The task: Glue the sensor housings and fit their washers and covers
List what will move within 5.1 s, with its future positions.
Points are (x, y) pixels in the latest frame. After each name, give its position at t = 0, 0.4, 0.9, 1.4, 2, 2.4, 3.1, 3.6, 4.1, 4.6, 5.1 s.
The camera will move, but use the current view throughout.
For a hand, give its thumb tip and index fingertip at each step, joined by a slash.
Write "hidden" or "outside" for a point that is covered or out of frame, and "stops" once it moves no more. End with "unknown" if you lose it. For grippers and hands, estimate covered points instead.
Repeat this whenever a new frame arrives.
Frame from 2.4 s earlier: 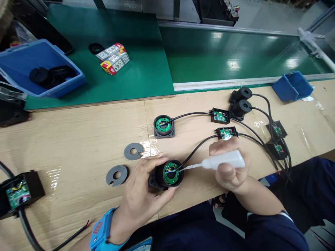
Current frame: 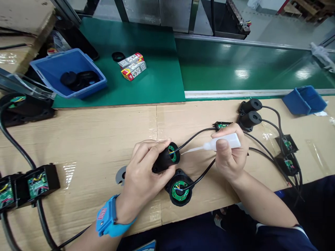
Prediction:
white glue bottle: (224, 142) (217, 149) (216, 152) (220, 144) (206, 148) (207, 146) (210, 146) (205, 105) (165, 82) stops
black sensor housing with cable: (166, 158) (169, 161) (169, 163) (173, 159) (177, 161) (178, 161) (177, 161) (174, 155) stops
gray slotted washer: (123, 176) (123, 176) (123, 176) (123, 176) (123, 176) (123, 176) (123, 176) (123, 176) (126, 176) (141, 196) (171, 190)
left hand: (169, 158)/(171, 142) (170, 161)/(175, 146) (174, 164)/(175, 145) (179, 169)/(174, 146) (183, 171)/(176, 148) (182, 172)/(176, 149) (182, 172)/(176, 149) (138, 167)/(137, 144) (105, 188)/(125, 180) (143, 204)/(135, 203) (188, 194)/(171, 199)
right hand: (218, 140)/(213, 139) (205, 153)/(207, 147) (203, 155)/(207, 148) (215, 143)/(210, 140) (197, 151)/(198, 147) (210, 139)/(214, 135) (202, 147)/(203, 143) (204, 100)/(199, 100) (159, 87)/(162, 78) (203, 175)/(203, 170) (202, 179)/(206, 179)

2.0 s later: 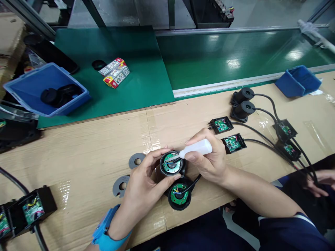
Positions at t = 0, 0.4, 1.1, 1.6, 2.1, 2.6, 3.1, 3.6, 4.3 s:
white glue bottle: (197, 149) (199, 145) (201, 145) (192, 103) (150, 83) (150, 86) stops
black sensor housing with cable: (180, 193) (180, 193) (180, 193) (180, 193) (180, 193) (180, 193) (180, 193) (180, 193) (183, 185)
black sensor housing with cable: (172, 164) (173, 164) (173, 164) (169, 157) stops
gray slotted washer: (122, 186) (122, 186) (122, 186) (122, 186) (123, 186) (138, 206) (170, 194) (174, 203) (183, 187)
left hand: (179, 173)/(170, 151) (178, 175)/(170, 152) (178, 175)/(170, 152) (127, 178)/(123, 155) (103, 202)/(123, 190) (141, 214)/(134, 214) (188, 195)/(169, 205) (175, 217)/(172, 204) (192, 201)/(187, 174)
right hand: (185, 154)/(188, 148) (199, 138)/(205, 132) (190, 148)/(193, 144) (188, 97)/(186, 98) (145, 90)/(147, 80) (198, 176)/(198, 171) (199, 180)/(204, 178) (197, 177)/(204, 178) (198, 193)/(201, 190)

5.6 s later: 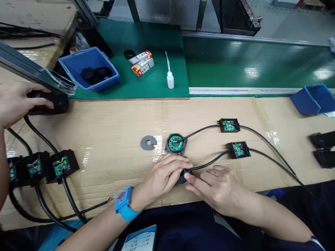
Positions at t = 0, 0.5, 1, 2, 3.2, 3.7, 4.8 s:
black sensor housing with cable: (176, 144) (175, 143) (169, 145) stops
gray slotted washer: (183, 175) (177, 172) (177, 170) (176, 170) (177, 168) (176, 169) (184, 170)
gray slotted washer: (149, 143) (149, 143) (149, 143) (148, 143) (169, 144) stops
left hand: (181, 168)/(192, 166) (174, 155)/(173, 133) (174, 149)/(173, 133) (146, 145)/(149, 146) (173, 150)/(171, 135) (171, 134)/(177, 125) (164, 145)/(178, 144)
right hand: (189, 185)/(187, 177) (190, 183)/(185, 177) (190, 182)/(187, 178) (194, 181)/(176, 180) (171, 174)/(171, 148) (176, 161)/(171, 151) (198, 195)/(193, 177)

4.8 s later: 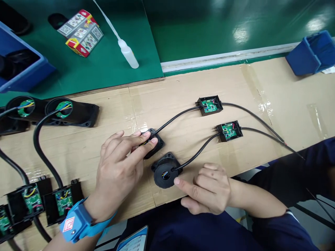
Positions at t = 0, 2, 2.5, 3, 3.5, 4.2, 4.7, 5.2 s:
black sensor housing with cable: (166, 171) hidden hidden (159, 179) (160, 171) (160, 169) stops
black sensor housing with cable: (150, 143) (145, 149) (146, 148) (150, 145) (149, 144) (145, 143) (145, 144) (148, 145)
gray slotted washer: (166, 175) hidden hidden (157, 174) (161, 175) (161, 173) stops
gray slotted washer: (148, 143) (133, 151) (136, 151) (142, 145) (144, 143) (142, 143) (141, 143) (144, 144)
left hand: (139, 147)/(156, 142) (167, 176)/(154, 142) (164, 178)/(155, 143) (168, 178)/(156, 141) (164, 169)/(156, 140) (136, 158)/(152, 144) (140, 156)/(148, 154) (150, 154)/(145, 152)

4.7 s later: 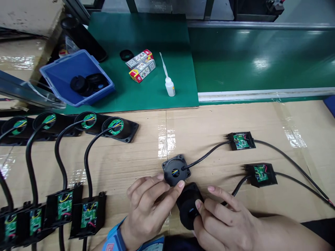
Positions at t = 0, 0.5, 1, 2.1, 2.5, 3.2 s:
black sensor housing with cable: (191, 205) (192, 204) (192, 204) (197, 216) outside outside
gray slotted washer: (192, 211) (193, 210) (193, 210) (193, 214) (195, 242) outside
left hand: (172, 185)/(181, 185) (177, 181)/(176, 182) (177, 177)/(182, 171) (199, 226)/(191, 213) outside/(183, 211) outside/(188, 230)
right hand: (202, 219)/(196, 222) (204, 226)/(193, 224) (201, 227)/(192, 224) (226, 206)/(223, 204) (232, 247)/(231, 247) outside

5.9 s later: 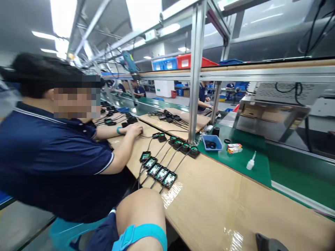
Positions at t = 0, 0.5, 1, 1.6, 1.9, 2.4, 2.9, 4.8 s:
black sensor housing with cable: hidden hidden outside outside outside (243, 250) outside (278, 226)
black sensor housing with cable: (271, 245) (271, 245) (271, 245) (271, 245) (271, 245) (271, 245) (262, 230) (295, 220)
gray slotted washer: hidden hidden outside outside outside (245, 246) outside (284, 226)
gray slotted washer: (275, 245) (275, 245) (275, 245) (275, 245) (275, 245) (275, 245) (268, 227) (301, 220)

